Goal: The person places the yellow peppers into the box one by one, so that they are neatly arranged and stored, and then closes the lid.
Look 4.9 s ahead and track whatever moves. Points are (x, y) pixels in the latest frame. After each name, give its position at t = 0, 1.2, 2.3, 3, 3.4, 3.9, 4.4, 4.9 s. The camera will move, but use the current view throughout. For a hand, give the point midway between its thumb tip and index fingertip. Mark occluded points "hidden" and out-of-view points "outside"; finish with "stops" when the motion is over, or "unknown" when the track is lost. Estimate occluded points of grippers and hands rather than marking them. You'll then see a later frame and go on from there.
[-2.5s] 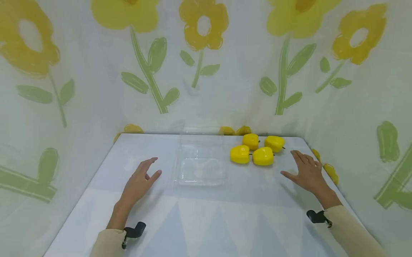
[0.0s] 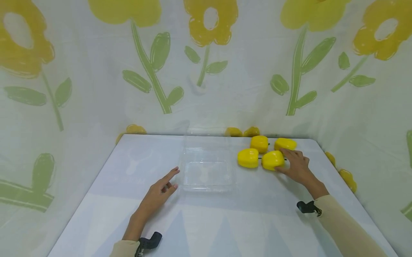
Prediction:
yellow bell pepper: (272, 161) (282, 161) (276, 158) (266, 154) (259, 153) (252, 152) (246, 153) (238, 154)
right hand: (277, 159) (287, 161) (282, 158) (271, 155) (264, 154) (257, 154) (250, 153) (243, 154)

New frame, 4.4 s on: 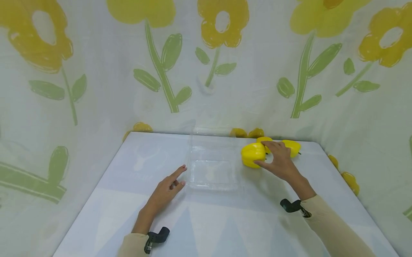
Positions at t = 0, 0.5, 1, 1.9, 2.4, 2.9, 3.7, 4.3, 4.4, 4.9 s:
yellow bell pepper: (254, 153) (246, 154) (241, 154) (231, 155) (227, 155) (223, 156) (215, 157) (211, 158) stops
right hand: (257, 153) (250, 154) (245, 155) (235, 155) (230, 154) (226, 156) (218, 157) (213, 157) (213, 157) (210, 158)

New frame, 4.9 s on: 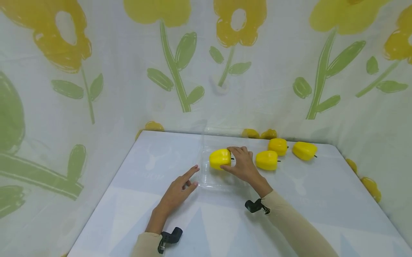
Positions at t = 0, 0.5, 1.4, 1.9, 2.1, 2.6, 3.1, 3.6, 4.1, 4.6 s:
right hand: (222, 159) (219, 159) (215, 161) (216, 163) (219, 161) (245, 155) (263, 154) (268, 157) stops

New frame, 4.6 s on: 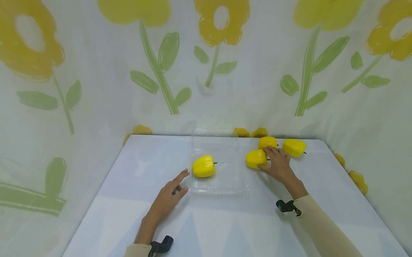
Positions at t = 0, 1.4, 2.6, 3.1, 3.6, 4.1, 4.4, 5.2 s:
yellow bell pepper: (256, 159) (265, 157) (256, 154) (251, 153) (244, 154) (239, 154) (236, 155) (230, 157)
right hand: (260, 158) (270, 157) (262, 154) (255, 154) (249, 154) (243, 155) (240, 155) (234, 157)

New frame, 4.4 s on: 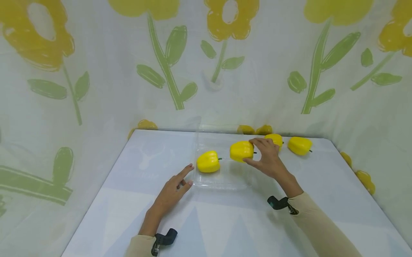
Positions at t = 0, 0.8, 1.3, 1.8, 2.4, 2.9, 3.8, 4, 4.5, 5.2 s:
yellow bell pepper: (241, 151) (235, 153) (233, 155) (233, 156) (232, 158) stops
right hand: (246, 152) (239, 153) (236, 154) (236, 156) (235, 158) (236, 159) (255, 154) (263, 153) (273, 150) (278, 145)

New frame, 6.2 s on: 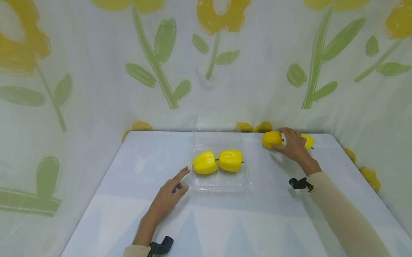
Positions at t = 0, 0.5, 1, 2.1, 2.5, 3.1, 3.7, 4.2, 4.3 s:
yellow bell pepper: (272, 140) (272, 139) (271, 142) (276, 146) (273, 146) (270, 147) (263, 148) (256, 150) (255, 151)
right hand: (275, 138) (275, 139) (274, 141) (281, 145) (278, 146) (276, 148) (269, 149) (262, 152) (260, 152)

